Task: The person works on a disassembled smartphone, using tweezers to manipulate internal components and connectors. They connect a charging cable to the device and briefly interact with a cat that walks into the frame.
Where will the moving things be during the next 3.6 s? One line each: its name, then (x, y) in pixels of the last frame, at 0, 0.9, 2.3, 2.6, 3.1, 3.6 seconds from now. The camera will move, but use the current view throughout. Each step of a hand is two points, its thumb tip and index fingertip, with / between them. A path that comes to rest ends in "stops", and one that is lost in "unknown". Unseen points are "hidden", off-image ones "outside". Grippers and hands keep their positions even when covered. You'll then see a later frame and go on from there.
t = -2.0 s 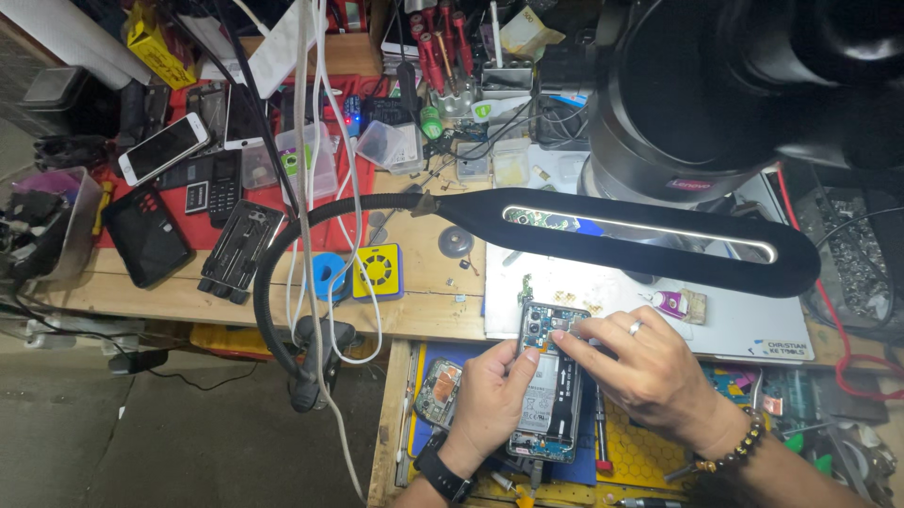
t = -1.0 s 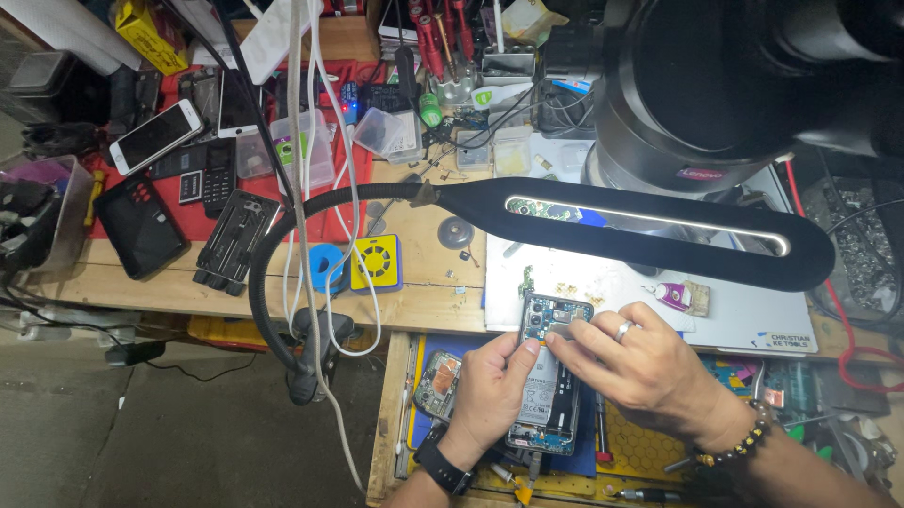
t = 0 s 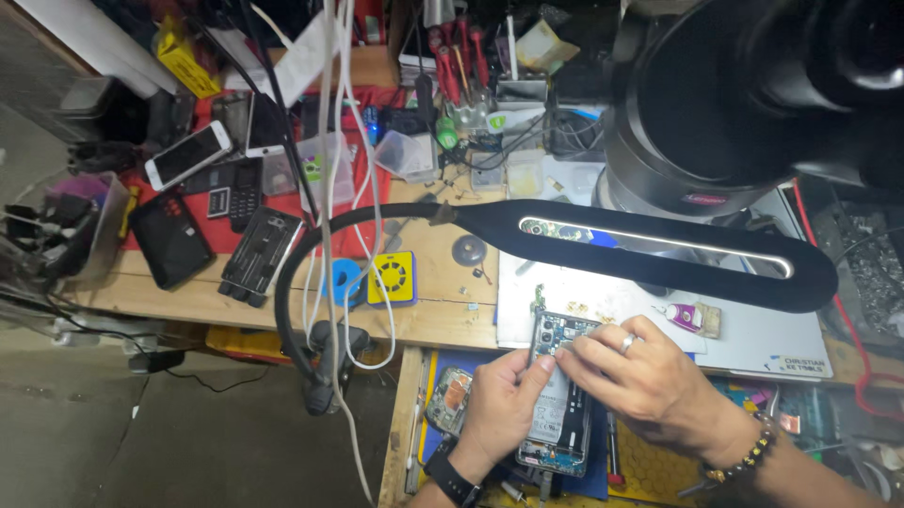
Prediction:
opened smartphone with exposed battery and circuit board: (558, 395) (519, 353) (539, 346) (519, 327) (525, 329) (532, 337)
thick beige charging cable: (336, 388) (350, 390) (370, 378) stops
left hand: (549, 356)/(555, 358) (487, 338)/(504, 336) (567, 405)/(540, 352) (547, 382)/(520, 337) (548, 393)/(527, 340) (554, 400)/(537, 347)
right hand: (596, 386)/(563, 353) (561, 448)/(566, 430) (590, 430)/(598, 416) (592, 434)/(587, 418) (592, 423)/(563, 428) (592, 424)/(566, 432)

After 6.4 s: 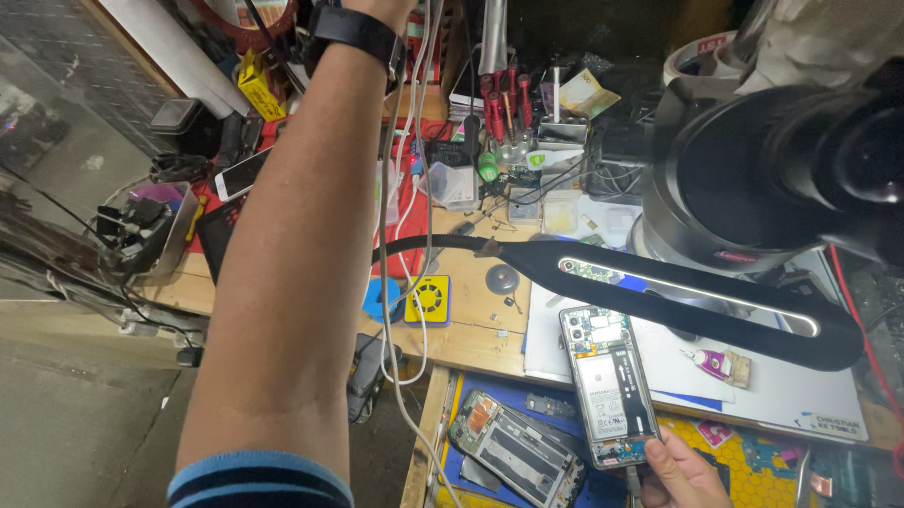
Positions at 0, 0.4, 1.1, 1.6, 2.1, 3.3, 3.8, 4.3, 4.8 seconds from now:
opened smartphone with exposed battery and circuit board: (609, 387) (607, 387) (604, 392) (597, 397) (594, 399) (587, 405) (587, 407) (585, 396) (589, 391)
thick beige charging cable: hidden hidden hidden hidden (382, 364) hidden hidden (408, 368) (416, 375)
right hand: (652, 442)/(628, 422) (637, 416)/(618, 408) (637, 422)/(620, 411) (634, 430)/(612, 420) (640, 437)/(614, 428) (639, 450)/(615, 435) (638, 453)/(614, 440) (636, 444)/(613, 424) (638, 439)/(614, 419)

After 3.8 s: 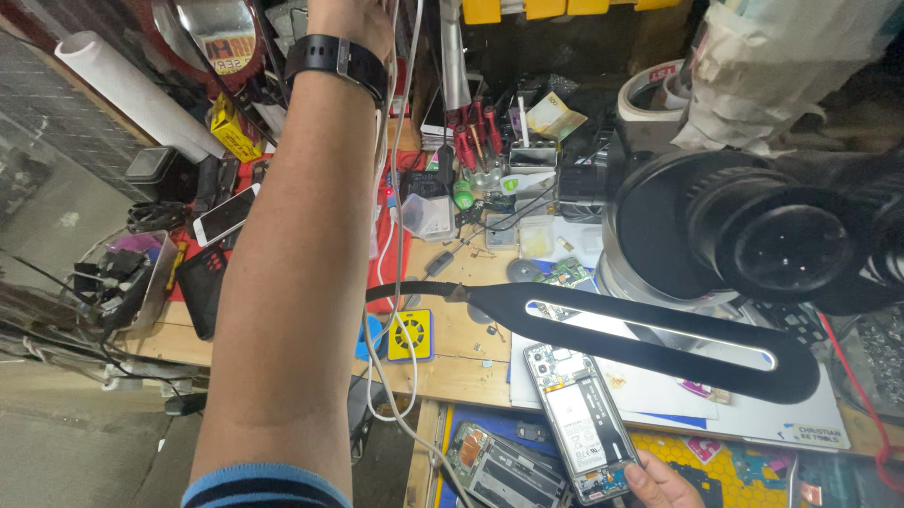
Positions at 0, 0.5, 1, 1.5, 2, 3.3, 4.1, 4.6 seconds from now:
thick beige charging cable: hidden (398, 398) (405, 408) (406, 406) (406, 405) (404, 427) stops
right hand: (636, 464)/(611, 451) (632, 456)/(609, 436) (634, 450)/(610, 431) (635, 455)/(612, 440) (632, 450)/(609, 433) (643, 472)/(616, 453) (581, 479)/(573, 425) (583, 482)/(575, 434)

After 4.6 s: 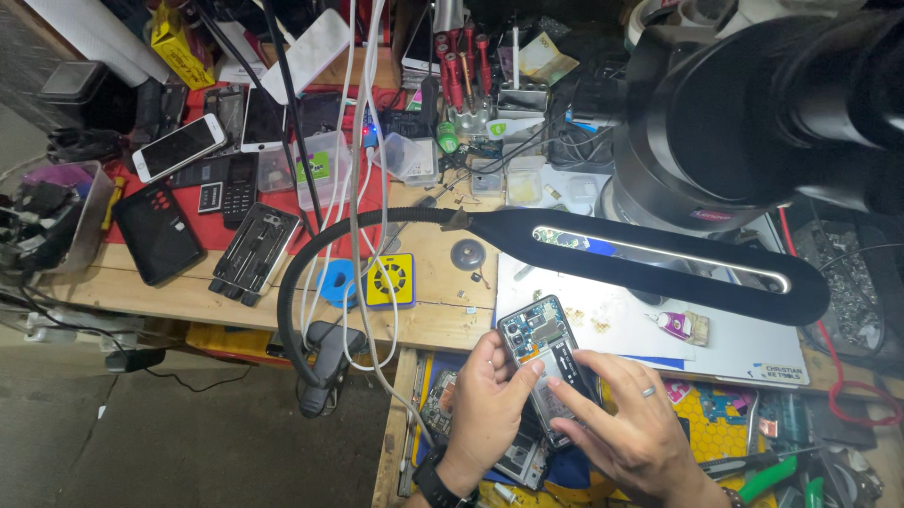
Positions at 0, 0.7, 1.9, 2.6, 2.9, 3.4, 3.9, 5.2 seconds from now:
right hand: (558, 425)/(554, 379) (544, 366)/(540, 341) (541, 367)/(540, 347) (537, 355)/(544, 344) (537, 356)/(544, 346) (538, 368)/(536, 339) (533, 377)/(534, 342) (720, 435)/(729, 421)

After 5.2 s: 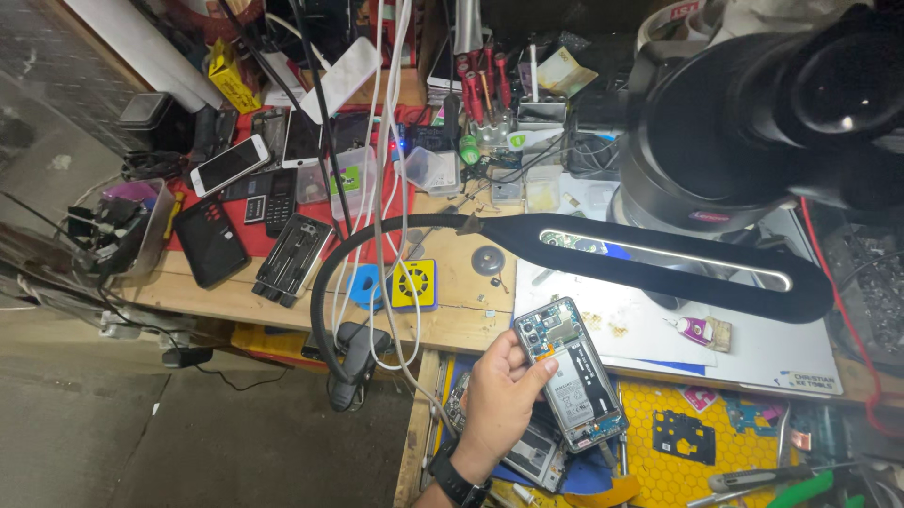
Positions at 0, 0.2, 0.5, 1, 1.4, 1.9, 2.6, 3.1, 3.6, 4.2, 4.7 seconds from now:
right hand: (742, 439)/(751, 425) (719, 432)/(729, 416) (666, 429)/(675, 413) (605, 456)/(631, 442) (610, 451)/(624, 441) (635, 462)/(628, 458) (629, 474)/(626, 454) (626, 473)/(623, 454) (618, 468)/(614, 450) (624, 446)/(617, 439) (630, 436)/(611, 429)

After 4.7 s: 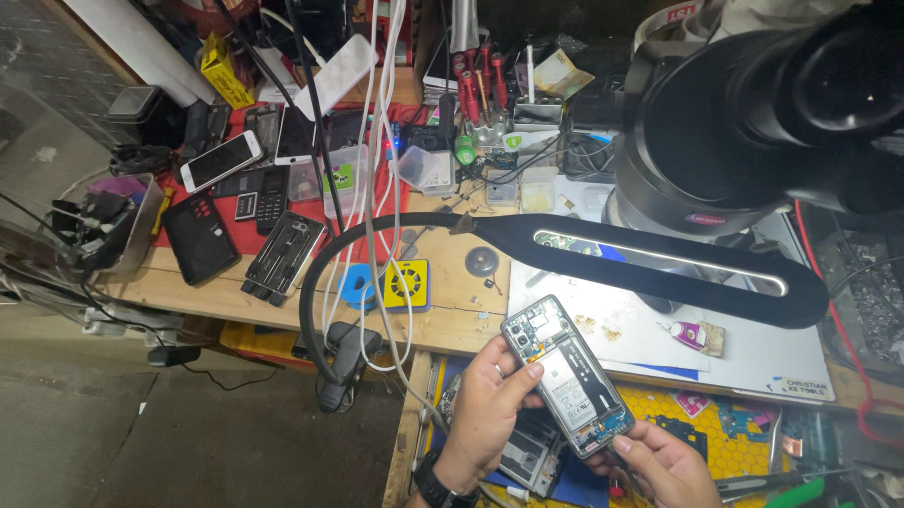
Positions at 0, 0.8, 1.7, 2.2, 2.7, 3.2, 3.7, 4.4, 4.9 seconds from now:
opened smartphone with exposed battery and circuit board: (568, 375) (571, 374) (592, 387) (590, 383) (567, 393) stops
left hand: (539, 363)/(538, 336) (543, 365)/(541, 332) (548, 368)/(550, 328) (538, 377)/(555, 354) (560, 392)/(565, 345) (563, 389)/(575, 350) (565, 393)/(570, 351) (564, 397)/(570, 359) (557, 391)/(569, 349)
right hand: (623, 441)/(604, 434) (621, 439)/(609, 439) (608, 464)/(621, 360) (602, 460)/(621, 363) (600, 422)/(610, 379) (569, 395)/(568, 367) (568, 401)/(564, 373) (567, 394)/(568, 366) (615, 400)/(624, 382)

